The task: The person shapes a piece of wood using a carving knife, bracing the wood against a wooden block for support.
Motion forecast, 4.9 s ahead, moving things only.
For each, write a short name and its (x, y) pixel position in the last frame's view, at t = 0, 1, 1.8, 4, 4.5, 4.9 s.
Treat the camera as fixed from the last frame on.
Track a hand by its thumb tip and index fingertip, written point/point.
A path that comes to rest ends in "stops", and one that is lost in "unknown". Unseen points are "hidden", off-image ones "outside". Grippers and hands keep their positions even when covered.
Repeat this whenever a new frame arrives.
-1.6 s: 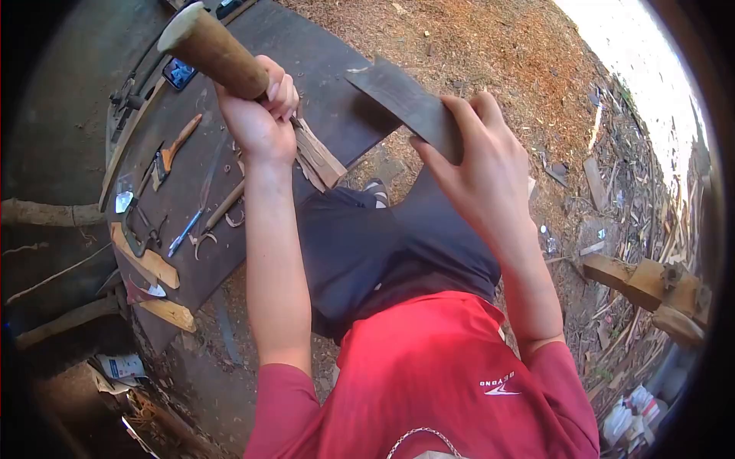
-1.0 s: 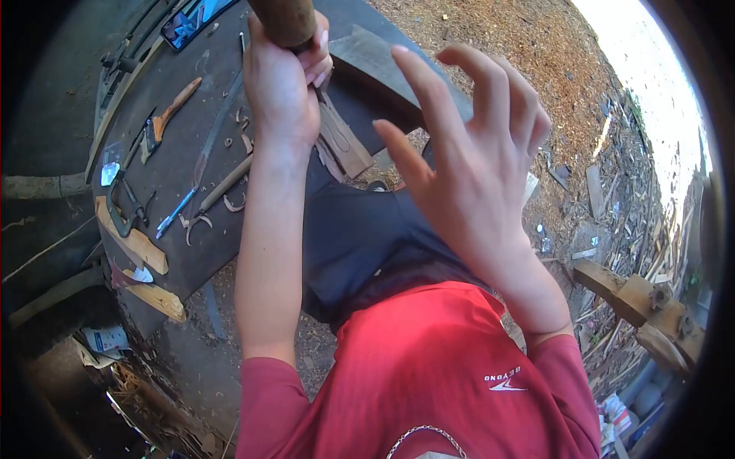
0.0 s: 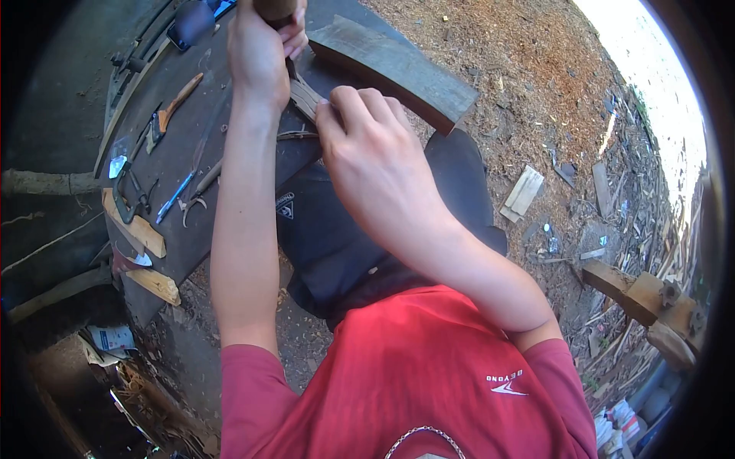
chisel with round wooden handle: (279, 16) (213, 22) (235, 41) (254, 31) (262, 27) (264, 22)
dark rectangular wooden block: (396, 73) (396, 73) (396, 73) outside hidden outside
long tapered piece of wood: (302, 96) (288, 95) (306, 113) stops
left hand: outside/(290, 14) outside/(241, 28) (219, 21)/(253, 53) (216, 20)/(267, 30) (225, 24)/(268, 37) (227, 23)/(269, 35)
right hand: (339, 152)/(340, 120) (344, 155)/(337, 102) (399, 71)/(408, 26) unknown

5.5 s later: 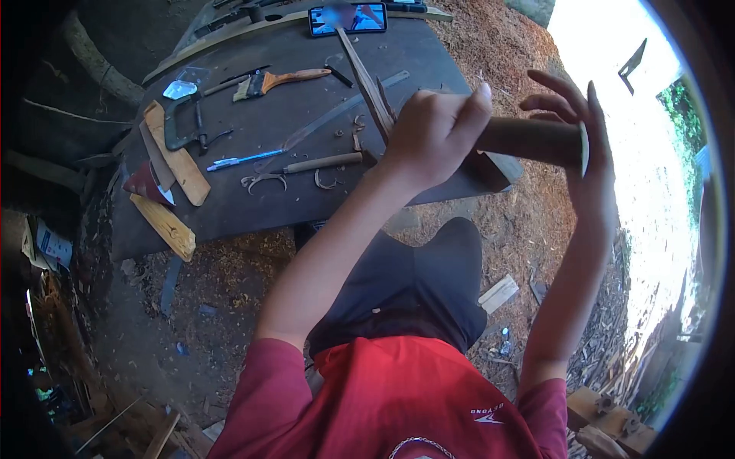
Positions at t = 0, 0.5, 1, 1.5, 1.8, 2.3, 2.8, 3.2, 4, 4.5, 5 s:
chisel with round wooden handle: (496, 135) (503, 179) (479, 188) (479, 191) (470, 196) (479, 191) (479, 205) (489, 214) (495, 220) (492, 234) (500, 204)
long tapered piece of wood: (373, 98) (422, 68) (407, 100) (422, 107) (420, 116) (437, 121) (416, 101) (381, 130) (397, 129) stops
left hand: (487, 92)/(472, 127) (511, 143)/(501, 139) (433, 51)/(420, 55) (452, 52)/(435, 59) (452, 53)/(438, 55) (475, 57)/(458, 57) (432, 42)/(418, 31) (370, 65)/(333, 45) (423, 117)/(418, 77) (492, 214)/(506, 202) (494, 205)/(510, 171)
right hand: (597, 88)/(536, 76) (493, 199)/(504, 175) (477, 213)/(489, 185) (474, 214)/(488, 189) (467, 217)/(484, 196) (476, 216)/(493, 192) (479, 225)/(496, 213) (493, 258)/(500, 215) (497, 262)/(505, 219) (508, 263)/(528, 212) (572, 245)/(516, 219)

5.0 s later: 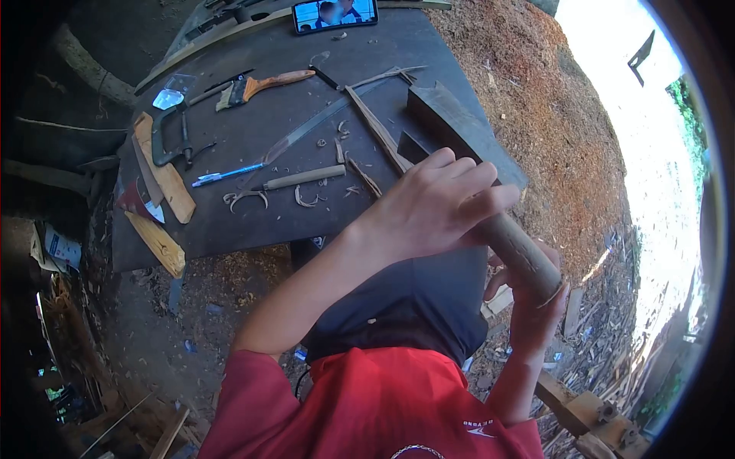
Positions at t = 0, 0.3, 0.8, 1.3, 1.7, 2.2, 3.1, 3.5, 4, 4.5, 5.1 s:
chisel with round wooden handle: (496, 229) (521, 248) (523, 245) (508, 213) (506, 214) (503, 212) (410, 267) (372, 229) (491, 291) (494, 302) (496, 300)
left hand: (491, 227)/(510, 194) (517, 248)/(536, 236) (522, 257)/(536, 216) (502, 225)/(513, 181) (497, 225)/(509, 181) (496, 223)/(509, 176) (428, 290)/(420, 215) (380, 246)/(355, 189) (494, 312)/(494, 252) (496, 324)/(504, 265) (497, 322)/(506, 266)
right hand: (576, 283)/(517, 241) (562, 270)/(542, 252) (531, 254)/(525, 239) (521, 251)/(517, 236) (514, 179)/(534, 157) (458, 143)/(481, 106) (461, 150)/(482, 110) stops

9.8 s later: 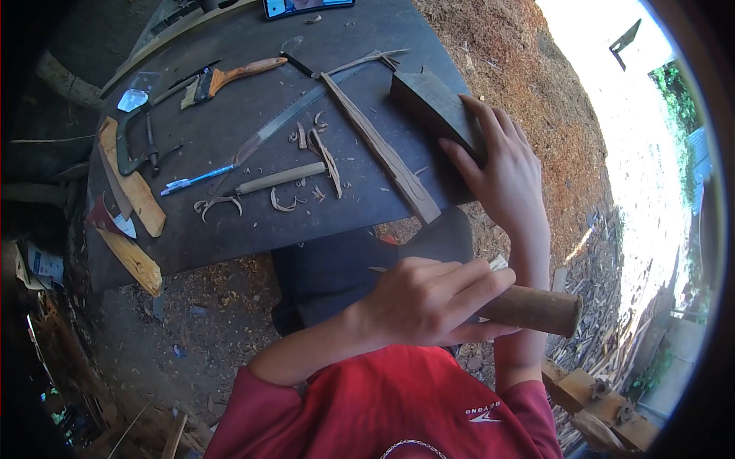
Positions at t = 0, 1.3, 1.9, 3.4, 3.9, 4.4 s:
chisel with round wooden handle: (498, 306) (549, 217) (538, 180) (531, 159) stops
left hand: (501, 324)/(512, 271) (586, 258)/(565, 202) (568, 201)/(551, 148) (593, 194)/(527, 135) (591, 192)/(522, 132) (580, 175)/(521, 127)
right hand: (449, 142)/(469, 99) (446, 143)/(465, 99) (443, 143)/(463, 101) (455, 140)/(470, 97) (459, 139)/(473, 97) (469, 132)/(482, 91)

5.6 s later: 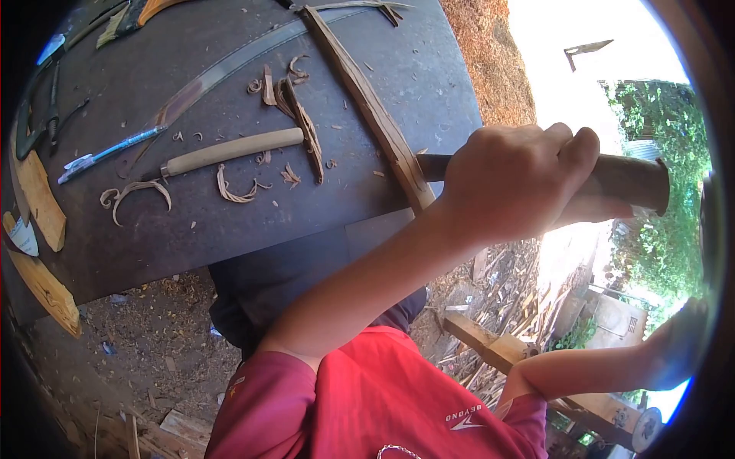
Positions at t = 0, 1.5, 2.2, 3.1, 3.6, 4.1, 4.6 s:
chisel with round wooden handle: (568, 176) (573, 179) (568, 183) (570, 181) (568, 176) (565, 177) (565, 156)
dark rectangular wooden block: hidden (700, 247) hidden (676, 237) (668, 230) (704, 270) hidden
left hand: (611, 219)/(561, 160) (609, 227)/(565, 165) (605, 232)/(560, 170) (608, 231)/(557, 171) (610, 227)/(557, 164) (610, 227)/(555, 165) (617, 213)/(552, 147)

